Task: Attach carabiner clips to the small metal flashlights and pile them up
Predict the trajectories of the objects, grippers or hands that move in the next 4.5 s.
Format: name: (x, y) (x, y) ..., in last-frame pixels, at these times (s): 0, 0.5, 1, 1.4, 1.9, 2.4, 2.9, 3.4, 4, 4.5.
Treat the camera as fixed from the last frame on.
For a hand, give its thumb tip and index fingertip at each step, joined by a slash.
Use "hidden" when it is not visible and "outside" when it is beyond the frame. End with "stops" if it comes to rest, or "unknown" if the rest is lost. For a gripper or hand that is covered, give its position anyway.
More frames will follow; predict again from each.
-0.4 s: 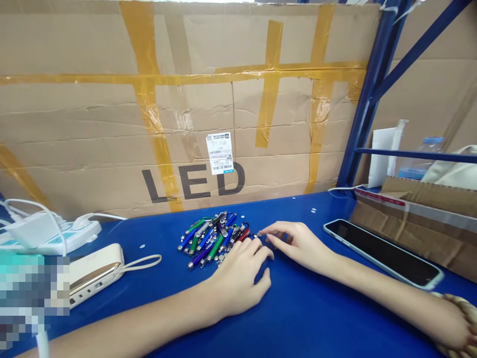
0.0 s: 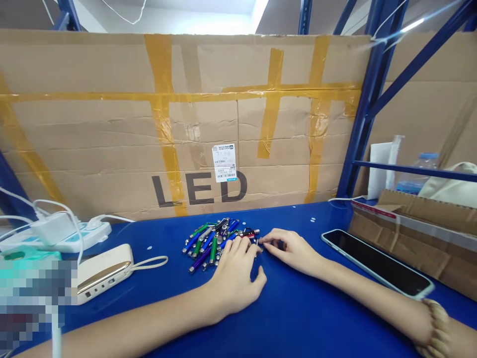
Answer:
left hand: (260, 267)/(262, 257) (294, 318)/(290, 319) (226, 253)/(228, 256) (198, 240)/(202, 246) (206, 243)/(209, 250) (276, 335)/(271, 339) (258, 299)/(251, 310) (222, 265)/(223, 270) (175, 225)/(178, 221) (234, 263)/(231, 237)
right hand: (265, 244)/(261, 246) (271, 237)/(271, 240) (276, 238)/(271, 237) (277, 240)/(272, 236) (279, 241)/(272, 237) (283, 249)/(274, 240) (280, 243)/(276, 249) (278, 235)/(275, 235) (241, 228)/(248, 228) (230, 225)/(234, 227)

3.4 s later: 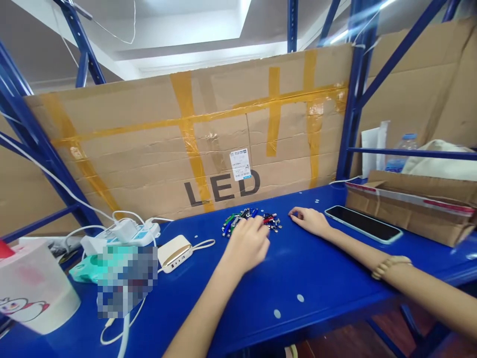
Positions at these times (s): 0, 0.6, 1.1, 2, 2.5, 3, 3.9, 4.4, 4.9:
small black metal flashlight: hidden hidden hidden (246, 223) (248, 220) (259, 235) (257, 237) (255, 233) (254, 234)
left hand: (263, 234)/(263, 238) (220, 216)/(221, 214) (265, 237)/(259, 221) (251, 222)/(250, 220) (251, 220)/(252, 214) (265, 232)/(259, 235) (263, 234)/(255, 238) stops
right hand: (293, 216)/(290, 216) (263, 214)/(268, 214) (254, 213)/(257, 215) (262, 215)/(261, 216) (272, 236)/(273, 231) (274, 233)/(270, 232) (270, 226)/(266, 226) (257, 224)/(253, 218) (258, 231)/(254, 228)

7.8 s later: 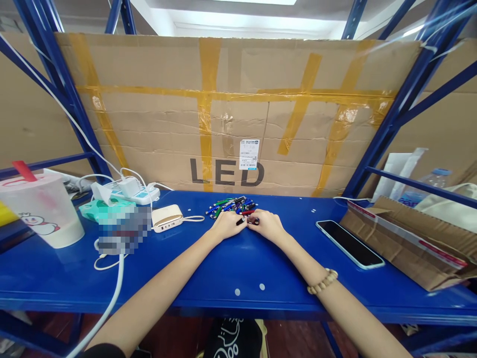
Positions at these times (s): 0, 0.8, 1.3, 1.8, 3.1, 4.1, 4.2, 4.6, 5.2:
right hand: (248, 223)/(250, 224) (248, 224)/(248, 223) (248, 227)/(250, 227) (244, 214)/(243, 214) (252, 209)/(251, 211) (242, 216)/(243, 216) (243, 216)/(242, 217) (244, 218)/(241, 218) (254, 212)/(253, 211)

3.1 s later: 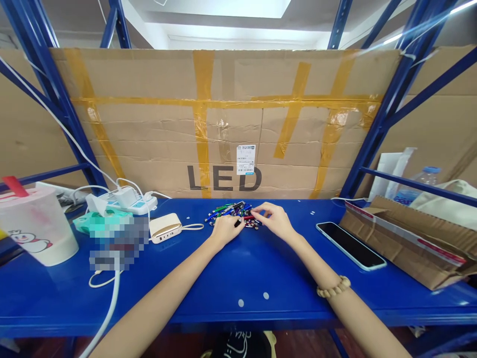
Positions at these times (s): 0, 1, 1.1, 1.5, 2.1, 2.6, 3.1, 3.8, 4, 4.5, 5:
small silver carabiner clip: hidden hidden hidden hidden hidden hidden (252, 219) (244, 216) (242, 219) (241, 223) (243, 230)
left hand: (243, 221)/(236, 226) (246, 225)/(239, 227) (246, 225)/(239, 227) (245, 225)/(238, 227) (244, 221)/(237, 226) (245, 221)/(237, 227) (244, 218)/(237, 224) (245, 222)/(238, 226) (245, 223)/(239, 226) (244, 225)/(239, 227) (244, 232)/(238, 231)
right hand: (251, 215)/(251, 216) (242, 223)/(243, 223) (243, 223)/(242, 224) (244, 225)/(241, 225) (254, 218)/(253, 217) (255, 226)/(253, 224) (254, 221)/(252, 220) (245, 218)/(243, 213) (243, 221)/(241, 217) (243, 225)/(243, 224) (241, 230)/(247, 236)

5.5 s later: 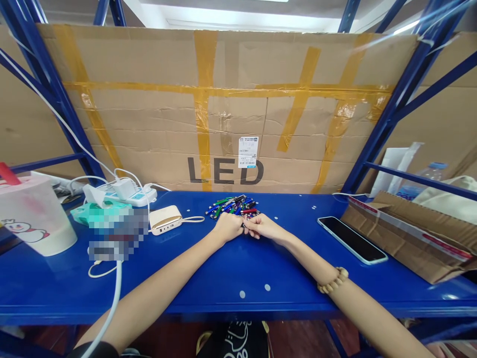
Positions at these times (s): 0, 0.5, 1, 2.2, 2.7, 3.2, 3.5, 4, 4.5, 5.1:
left hand: (246, 226)/(239, 225) (247, 222)/(240, 220) (246, 217)/(246, 212) (246, 216)/(251, 215) (248, 214)/(250, 211) (245, 210)/(248, 207) (242, 206)/(243, 204) (244, 207)/(245, 205) (246, 209)/(247, 207) (248, 211)/(249, 207)
right hand: (240, 221)/(247, 235) (242, 216)/(245, 230) (247, 211)/(254, 223) (249, 213)/(255, 225) (251, 208)/(254, 221) (248, 211)/(249, 212) (248, 225)/(247, 220) (248, 227)/(245, 224) (252, 223)/(253, 223) (255, 210)/(253, 211)

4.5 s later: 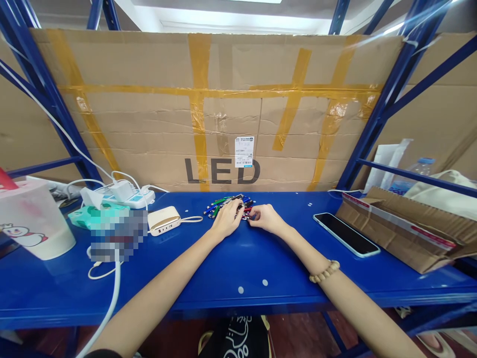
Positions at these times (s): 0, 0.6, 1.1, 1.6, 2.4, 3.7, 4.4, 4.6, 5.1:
small dark metal flashlight: (239, 208) (242, 207) (242, 208) (245, 216) (245, 214) (243, 219) (247, 219) stops
left hand: (243, 208)/(244, 205) (245, 209)/(246, 206) (244, 209)/(246, 208) (246, 217)/(250, 214) (247, 216)/(250, 214) (247, 220)/(251, 221) (249, 223)/(258, 211) (249, 220)/(257, 209) (250, 218)/(258, 210)
right hand: (249, 222)/(251, 221) (252, 209)/(250, 209) (249, 205)/(247, 204) (248, 213)/(250, 216) (248, 210)/(252, 221) (250, 219)/(250, 220) (257, 221)/(254, 220) (259, 217)/(254, 218) (256, 213)/(258, 226)

